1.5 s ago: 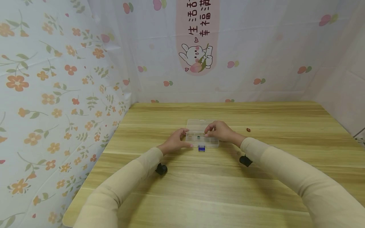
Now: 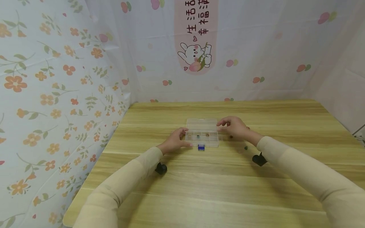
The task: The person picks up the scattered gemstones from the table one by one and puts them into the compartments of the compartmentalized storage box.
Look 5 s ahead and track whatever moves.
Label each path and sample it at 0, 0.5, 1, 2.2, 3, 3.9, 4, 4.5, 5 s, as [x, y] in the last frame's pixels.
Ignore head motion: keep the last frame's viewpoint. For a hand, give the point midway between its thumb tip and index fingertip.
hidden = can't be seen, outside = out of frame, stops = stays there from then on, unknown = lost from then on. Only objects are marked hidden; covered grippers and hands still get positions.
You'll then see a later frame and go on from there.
right hand: [220, 128] [231, 124] [242, 121] [249, 126] stops

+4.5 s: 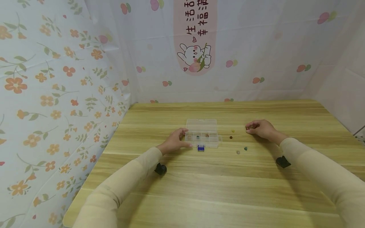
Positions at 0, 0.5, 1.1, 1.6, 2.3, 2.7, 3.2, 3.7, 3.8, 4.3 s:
red gemstone: [248, 129] [247, 126] [246, 122] [241, 120] [230, 123] [223, 125] [217, 128] [214, 131] stops
right hand: [248, 129] [248, 127] [246, 122] [242, 122] [231, 125] [224, 126] [219, 129] [215, 132] stops

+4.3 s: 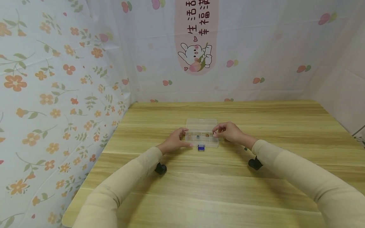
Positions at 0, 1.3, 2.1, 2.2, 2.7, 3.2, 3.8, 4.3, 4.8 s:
right hand: [215, 134] [215, 133] [225, 132] [227, 133] [236, 137] [245, 142] [249, 147] [249, 149] [247, 150]

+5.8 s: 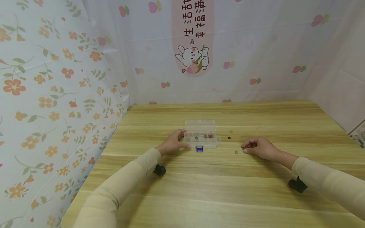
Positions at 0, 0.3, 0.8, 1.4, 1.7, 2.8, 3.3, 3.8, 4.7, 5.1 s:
green gemstone: [244, 149] [242, 147] [236, 140] [222, 135] [215, 133] [194, 134] [189, 135] [188, 137] [188, 139] [188, 140]
right hand: [245, 149] [244, 148] [237, 141] [224, 136] [216, 134] [195, 135] [190, 137] [189, 138] [188, 140] [188, 141]

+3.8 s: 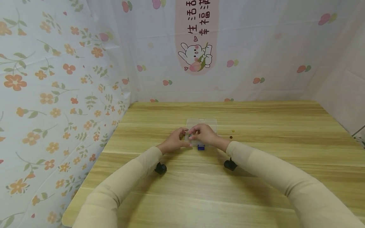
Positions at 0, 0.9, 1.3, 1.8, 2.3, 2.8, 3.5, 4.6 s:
right hand: [190, 137] [190, 139] [189, 140] [191, 139] [197, 135] [210, 133] [227, 128] [236, 129]

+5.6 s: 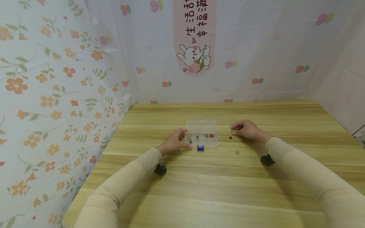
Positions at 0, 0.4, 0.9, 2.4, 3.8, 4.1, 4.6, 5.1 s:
yellow gemstone: [232, 131] [232, 131] [232, 131] [228, 126] [209, 130] [205, 132] [200, 135] [197, 137]
right hand: [234, 131] [234, 131] [234, 132] [230, 127] [211, 131] [206, 133] [201, 136] [198, 138]

